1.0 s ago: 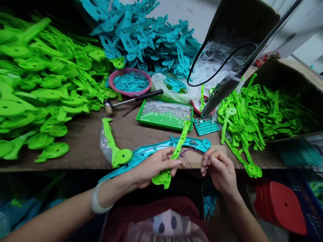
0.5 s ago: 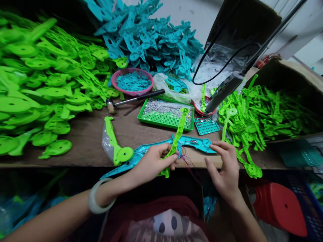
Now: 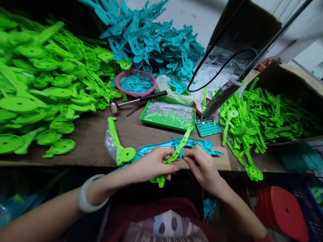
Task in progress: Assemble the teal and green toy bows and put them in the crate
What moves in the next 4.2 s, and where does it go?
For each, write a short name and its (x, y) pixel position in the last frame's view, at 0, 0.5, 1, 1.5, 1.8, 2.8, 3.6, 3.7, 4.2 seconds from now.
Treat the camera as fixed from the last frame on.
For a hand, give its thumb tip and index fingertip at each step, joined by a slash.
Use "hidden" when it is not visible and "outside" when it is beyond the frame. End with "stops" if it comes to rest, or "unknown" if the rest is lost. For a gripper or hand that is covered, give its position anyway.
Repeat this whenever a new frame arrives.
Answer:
green plastic bow arm with round end: (175, 155) (170, 174) (167, 175) (152, 186) (156, 182) (171, 150) (180, 135) (180, 133) (184, 143)
thin red and blue wires: (183, 159) hidden hidden hidden hidden (183, 162) (183, 150) (182, 150) (192, 163)
left hand: (181, 168)/(179, 166) (175, 187)/(173, 188) (175, 187)/(165, 192) (176, 181)/(163, 196) (179, 173)/(167, 187) (176, 152)/(174, 163) (177, 146)/(183, 133) (176, 144)/(182, 130) (184, 152)/(192, 145)
right hand: (186, 159)/(183, 161) (177, 167)/(180, 170) (174, 173)/(177, 172) (173, 170)/(176, 172) (177, 167)/(175, 167) (185, 176)/(184, 183) (184, 162)/(182, 166) (182, 161)/(181, 166) (195, 144)/(190, 145)

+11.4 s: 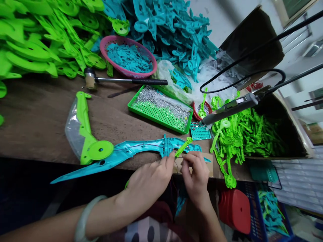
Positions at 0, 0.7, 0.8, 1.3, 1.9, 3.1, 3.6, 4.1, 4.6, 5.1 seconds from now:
green plastic bow arm with round end: (179, 152) (177, 155) (177, 155) (177, 154) (177, 152) (186, 153) (198, 155) (245, 160) (204, 147) (195, 154)
teal toy bow body with green limb: (144, 146) (144, 146) (144, 146) (144, 146) (144, 146) (144, 146) (144, 146) (144, 150) (124, 149) (134, 141)
thin red and blue wires: (177, 173) (171, 186) (171, 186) (171, 186) (177, 167) (176, 185) (178, 186) (179, 160) (203, 163) (175, 169)
left hand: (160, 165)/(173, 155) (163, 164)/(169, 160) (164, 164)/(169, 160) (161, 165)/(169, 162) (159, 165)/(172, 155) (175, 163)/(178, 158) (191, 158)/(190, 161) (178, 158)/(179, 141) (198, 199)/(195, 167) (176, 166)/(177, 168)
right hand: (185, 161)/(181, 160) (182, 159)/(178, 159) (182, 158)/(179, 160) (181, 159)/(179, 162) (181, 159)/(177, 157) (187, 154)/(189, 153) (202, 157)/(199, 153) (269, 164)/(266, 159) (229, 146)/(225, 144) (209, 144)/(209, 147)

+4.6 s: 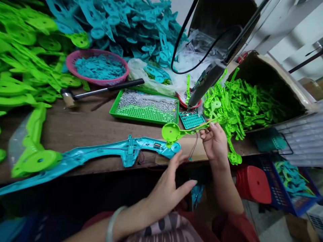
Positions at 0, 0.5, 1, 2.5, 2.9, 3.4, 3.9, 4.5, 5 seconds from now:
green plastic bow arm with round end: (188, 131) (188, 141) (186, 144) (184, 141) (183, 143) (181, 146) (179, 147) (180, 145) (190, 137)
teal toy bow body with green limb: (103, 151) (120, 140) stops
thin red and blue wires: (194, 147) (173, 159) (173, 164) (172, 158) (170, 158) (171, 157) (169, 156) (170, 155) (168, 151)
left hand: (191, 179)/(184, 152) (167, 155)/(169, 157) (163, 156)/(168, 158) (166, 151)/(168, 155) (166, 149)/(162, 157) (164, 153)/(162, 161) unknown
right hand: (210, 123)/(209, 122) (199, 128)/(201, 131) (196, 130)/(199, 135) (186, 147)/(182, 146) (181, 147)/(182, 151) (180, 146)/(182, 149) (181, 146)/(180, 147) (176, 149)/(179, 147) (172, 149)/(172, 150)

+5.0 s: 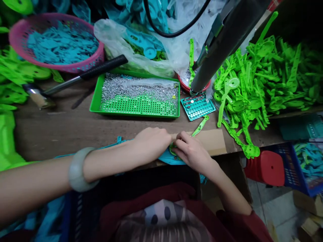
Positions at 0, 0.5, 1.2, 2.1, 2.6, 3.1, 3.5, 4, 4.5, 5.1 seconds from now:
green plastic bow arm with round end: (196, 132) (193, 136) (193, 137) (191, 138) (191, 138) (192, 137) (189, 140) (188, 138) (185, 142) (185, 143)
thin red and blue wires: (172, 145) (166, 145) (165, 144) (167, 145) (157, 140) (146, 136) (135, 131) (137, 129) stops
left hand: (165, 144)/(163, 146) (159, 146)/(160, 153) (161, 145)/(155, 150) (159, 147)/(160, 153) (157, 144)/(154, 148) unknown
right hand: (174, 149)/(174, 149) (169, 153)/(169, 153) (170, 154)/(166, 151) (168, 155)/(167, 154) (167, 157)/(164, 151) (172, 156)/(169, 151) (187, 161)/(178, 154) (190, 143)/(186, 141) (187, 141)/(188, 143) (191, 140)/(190, 141)

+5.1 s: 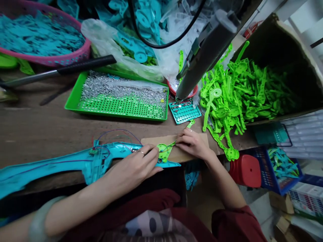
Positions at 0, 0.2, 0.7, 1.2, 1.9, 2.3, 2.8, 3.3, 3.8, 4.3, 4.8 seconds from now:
thin red and blue wires: (121, 130) (121, 129) (120, 130) (120, 131) (118, 131) (117, 131) (118, 130) (118, 130) (145, 148) stops
left hand: (160, 165)/(159, 157) (159, 166)/(165, 155) (158, 158)/(167, 149) (158, 164)/(162, 153) (151, 164)/(158, 155) (150, 165)/(163, 154) (148, 164)/(164, 153) (154, 162)/(163, 151) (134, 143)/(144, 142) (138, 140)/(140, 142) (137, 143)/(132, 148)
right hand: (177, 143)/(177, 145) (178, 144)/(176, 145) (180, 152)/(173, 146) (177, 151)/(171, 147) (174, 149)/(167, 148) (171, 149)/(168, 149) (169, 149)/(167, 149) (176, 148)/(168, 148) (174, 149)/(170, 151) stops

